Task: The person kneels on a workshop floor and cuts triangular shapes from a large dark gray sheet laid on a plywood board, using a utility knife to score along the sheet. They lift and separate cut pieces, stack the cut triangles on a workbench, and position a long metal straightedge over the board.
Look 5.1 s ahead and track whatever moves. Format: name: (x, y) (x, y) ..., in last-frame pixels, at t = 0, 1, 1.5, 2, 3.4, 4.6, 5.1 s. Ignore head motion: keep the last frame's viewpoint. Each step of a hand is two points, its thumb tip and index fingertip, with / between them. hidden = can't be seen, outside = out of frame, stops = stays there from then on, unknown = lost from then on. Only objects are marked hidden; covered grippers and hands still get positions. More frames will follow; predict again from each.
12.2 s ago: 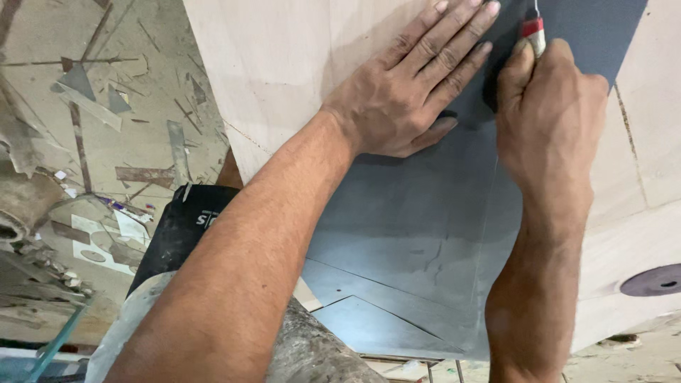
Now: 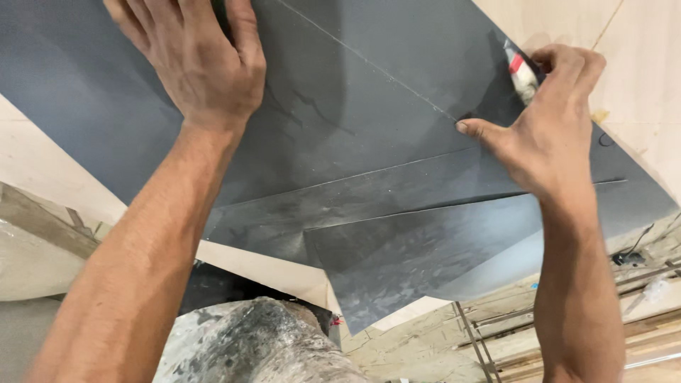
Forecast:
red and white utility knife: (521, 77) (514, 97) (512, 95) (524, 60) outside outside outside
large dark gray sheet: (372, 149) (376, 154) (372, 155) (189, 88) stops
left hand: outside (323, 111)/(348, 109) (329, 110)/(352, 106) (322, 104)/(347, 94) (268, 44)/outside outside outside
right hand: (461, 127)/(542, 59) (464, 126)/(535, 75) (462, 121)/(531, 64) (495, 53)/(513, 29) outside outside outside

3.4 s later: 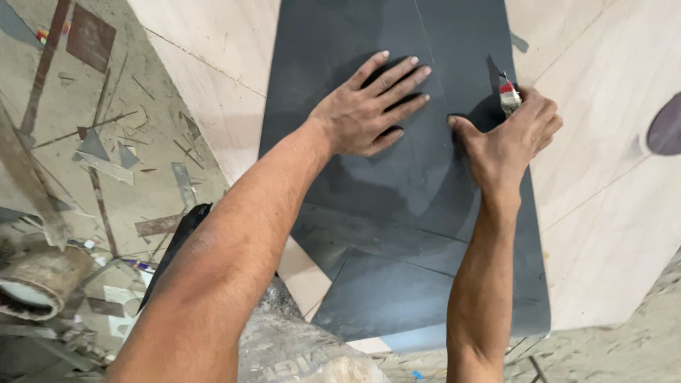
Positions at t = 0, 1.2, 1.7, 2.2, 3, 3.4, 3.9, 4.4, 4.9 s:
red and white utility knife: (510, 98) outside outside outside outside outside outside outside outside
large dark gray sheet: (404, 197) (404, 197) (404, 197) (404, 197) (404, 197) (404, 197) (408, 131) (330, 48) (330, 48)
left hand: (400, 133)/(424, 96) (383, 0)/outside outside outside (389, 2)/outside (386, 16)/outside (382, 31)/outside (377, 29)/outside (381, 25)/outside
right hand: (448, 121)/(519, 90) outside outside outside outside outside outside outside outside

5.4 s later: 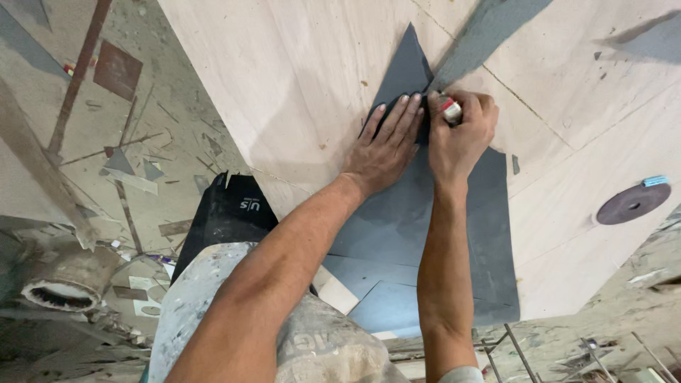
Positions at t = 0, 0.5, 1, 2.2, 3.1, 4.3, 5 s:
red and white utility knife: (451, 110) (528, 40) (451, 80) (454, 80) (446, 92) (501, 263) (488, 250)
large dark gray sheet: (399, 236) (399, 236) (399, 236) (399, 236) (399, 236) (439, 272) (428, 273)
narrow gray offcut strip: (490, 29) (539, 7) outside outside outside hidden hidden
left hand: (413, 142)/(419, 107) (415, 144)/(421, 110) (392, 110)/(408, 75) (397, 109)/(411, 82) (400, 107)/(413, 78) (417, 262)/(436, 259) (415, 256)/(443, 248)
right hand: (436, 96)/(450, 94) (508, 24)/(525, 31) (426, 82)/(441, 82) (434, 84)/(442, 80) (433, 82)/(442, 74) (490, 251)/(501, 249) (457, 255)/(502, 250)

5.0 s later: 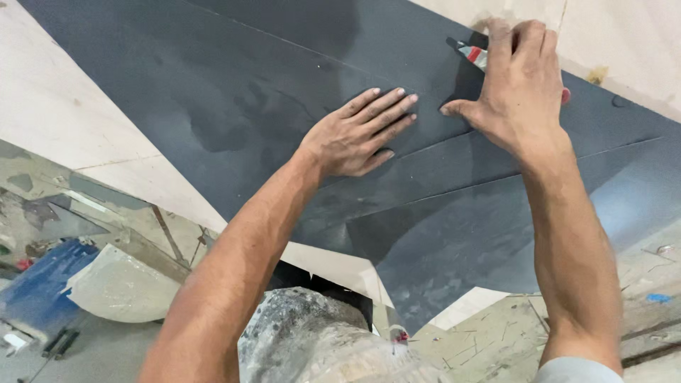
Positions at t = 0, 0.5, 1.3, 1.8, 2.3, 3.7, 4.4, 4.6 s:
red and white utility knife: (480, 59) (481, 70) (500, 63) (415, 15) (395, 20) (377, 178) (320, 188) (334, 192)
large dark gray sheet: (426, 165) (418, 170) (443, 165) (419, 162) (422, 171) (483, 180) (483, 180) (516, 204)
dark gray triangular cut piece: hidden hidden hidden hidden hidden hidden (232, 84) (75, 96)
left hand: (391, 154)/(413, 114) (391, 155)/(413, 114) (387, 154)/(408, 118) (395, 149)/(411, 116) (402, 148)/(418, 118) (271, 158)/(235, 124) (155, 110)/(163, 125) outside/(20, 134)
right hand: (449, 107)/(495, 34) (453, 107)/(500, 63) (470, 101)/(509, 49) (395, 62)/outside (377, 63)/outside (374, 166)/(381, 146) (306, 179)/(312, 154) (320, 184)/(329, 164)

